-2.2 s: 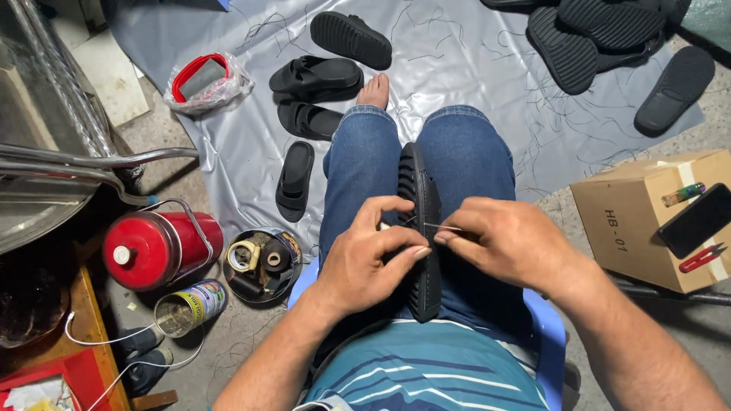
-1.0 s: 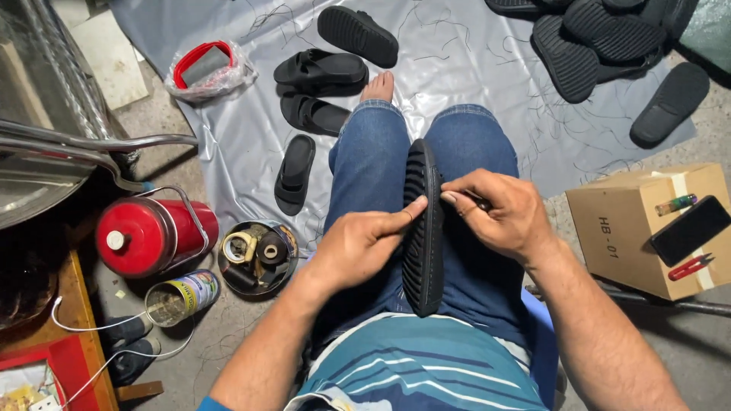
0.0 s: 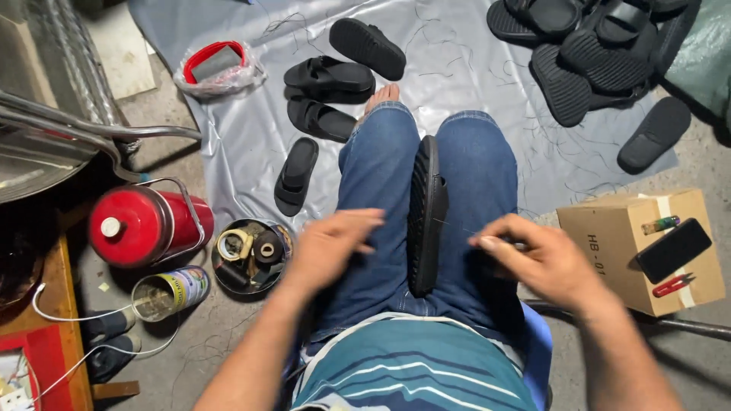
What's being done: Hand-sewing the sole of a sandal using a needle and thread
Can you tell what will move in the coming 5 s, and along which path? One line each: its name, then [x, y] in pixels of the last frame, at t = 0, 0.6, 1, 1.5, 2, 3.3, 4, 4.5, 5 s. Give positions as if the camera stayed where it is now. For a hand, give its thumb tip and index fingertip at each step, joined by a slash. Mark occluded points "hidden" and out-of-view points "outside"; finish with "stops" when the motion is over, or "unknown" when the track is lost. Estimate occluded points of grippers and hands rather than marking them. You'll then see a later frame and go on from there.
black sandal with ribbed sole: [427, 216] [424, 215] [426, 213] [432, 210] [433, 204] [435, 210] [439, 211] [434, 210] [442, 207]
sewing needle (hooked awl): [505, 243] [443, 212] [440, 210] [445, 206] [449, 202] hidden hidden hidden [490, 203]
thin dark sewing thread: [440, 221] hidden hidden hidden hidden hidden hidden [502, 188] hidden
left hand: [372, 223]/[378, 216] [421, 236]/[411, 206] [427, 230]/[419, 213] [432, 227]/[432, 214] [438, 223]/[440, 210] [408, 225]/[457, 189] [447, 215]/[450, 208] [437, 247]/[443, 231] [425, 272]/[439, 281]
right hand: [483, 244]/[478, 241] [479, 226]/[444, 210] [475, 224]/[442, 206] [481, 229]/[449, 199] [464, 210]/[453, 199] [548, 219]/[511, 180] [482, 203]/[475, 216] [634, 143]/[623, 140] [475, 200]/[467, 195]

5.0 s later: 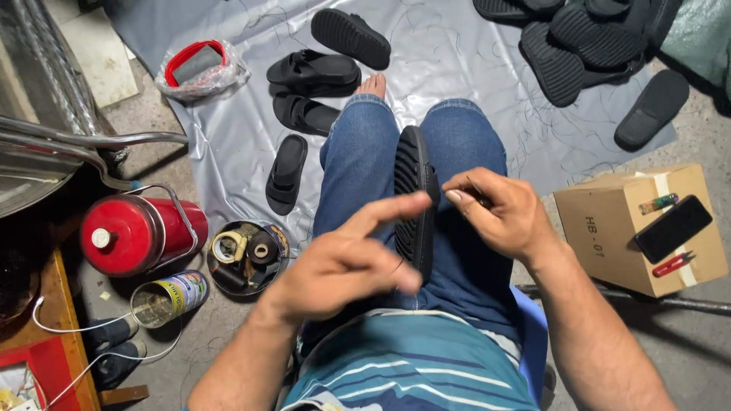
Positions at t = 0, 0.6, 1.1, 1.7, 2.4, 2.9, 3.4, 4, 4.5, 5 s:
sewing needle (hooked awl): [471, 196] [472, 204] [435, 198] [433, 197] [428, 191] [433, 190] [435, 192] hidden hidden hidden
thin dark sewing thread: hidden hidden hidden hidden hidden [401, 209] [426, 202] [459, 193] [452, 210] [446, 227]
left hand: [396, 277]/[412, 285] [386, 218]/[401, 191] [413, 231]/[402, 185] [422, 227]/[407, 198] [425, 221]/[414, 197] [375, 221]/[382, 220] [404, 210]/[419, 181] [441, 208]/[446, 192] [418, 226]/[422, 218] [398, 224]/[406, 191]
right hand: [455, 195]/[448, 189] [452, 210]/[444, 193] [472, 214]/[433, 192] [473, 210]/[431, 191] [447, 198]/[431, 186] [453, 206]/[438, 188] [448, 212]/[436, 189] [526, 208]/[479, 173] [441, 209]/[443, 206] [493, 177]/[502, 137]

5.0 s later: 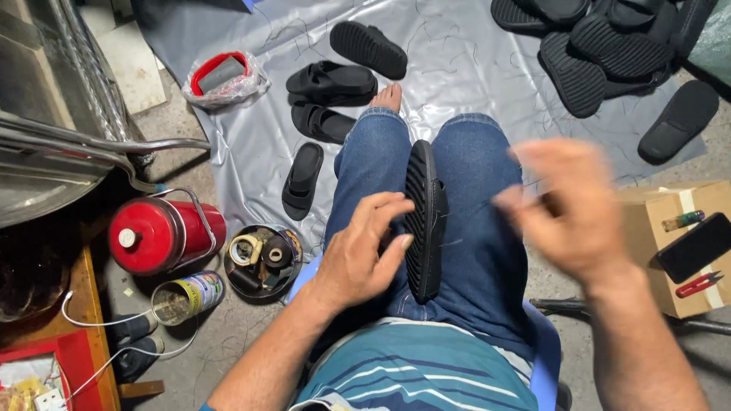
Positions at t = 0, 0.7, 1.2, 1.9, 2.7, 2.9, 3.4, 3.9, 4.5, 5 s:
black sandal with ribbed sole: [424, 221] [422, 221] [421, 222] [418, 220] [417, 210] [410, 207] [420, 211] [422, 216] stops
sewing needle (hooked awl): hidden [456, 203] [448, 204] [438, 206] [438, 200] [437, 201] hidden hidden [459, 213] [470, 208]
thin dark sewing thread: [452, 242] hidden hidden hidden [414, 207] [403, 212] [434, 204] [465, 197] [437, 210] [420, 207]
left hand: [405, 238]/[413, 206] [412, 232]/[421, 210] [312, 191]/[306, 179] [425, 231]/[416, 209] [411, 224]/[412, 209] [384, 232]/[388, 230] [409, 222]/[433, 188] [451, 229]/[451, 183] [429, 233]/[434, 226] [397, 228]/[407, 210]
right hand: [501, 194]/[510, 156] [449, 199]/[444, 193] [477, 226]/[446, 199] [482, 217]/[434, 198] [457, 214]/[446, 195] [458, 216]/[441, 197] [460, 217]/[440, 196] [529, 216]/[483, 181] [451, 224]/[458, 219] [472, 215]/[463, 182]

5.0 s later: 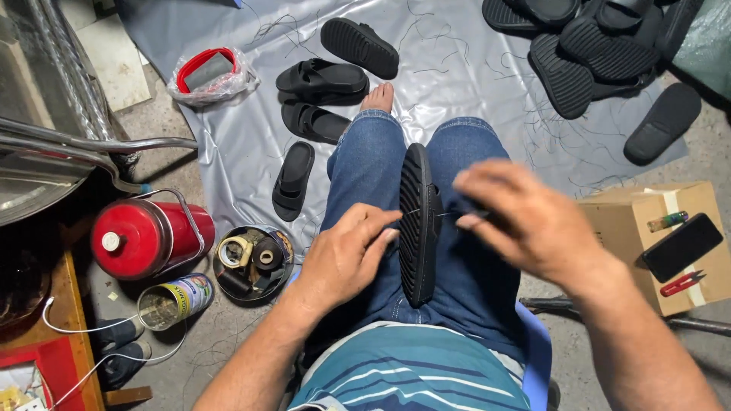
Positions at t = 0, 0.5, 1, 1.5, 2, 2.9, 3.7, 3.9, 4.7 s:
black sandal with ribbed sole: [418, 225] [416, 223] [416, 225] [411, 219] [404, 216] [408, 214] [405, 197] [402, 199] [408, 207]
sewing needle (hooked awl): [466, 213] [456, 200] [462, 218] [452, 248] hidden hidden [422, 200] [420, 199] [424, 204]
thin dark sewing thread: [416, 212] [437, 211] [457, 210] [478, 208] hidden hidden hidden hidden hidden
left hand: [392, 234]/[402, 215] [412, 242]/[410, 197] [417, 250]/[406, 183] [410, 255]/[403, 207] [338, 216]/[331, 194] [407, 239]/[405, 224] [418, 229]/[413, 212] [415, 230]/[408, 210] [401, 218]/[397, 194]
right hand: [467, 221]/[459, 187] [448, 199]/[440, 192] [445, 218]/[445, 214] [431, 242]/[428, 239] [474, 231]/[444, 198] [465, 232]/[424, 212] [440, 209]/[429, 199] [443, 210]/[428, 200] [449, 223]/[427, 203]

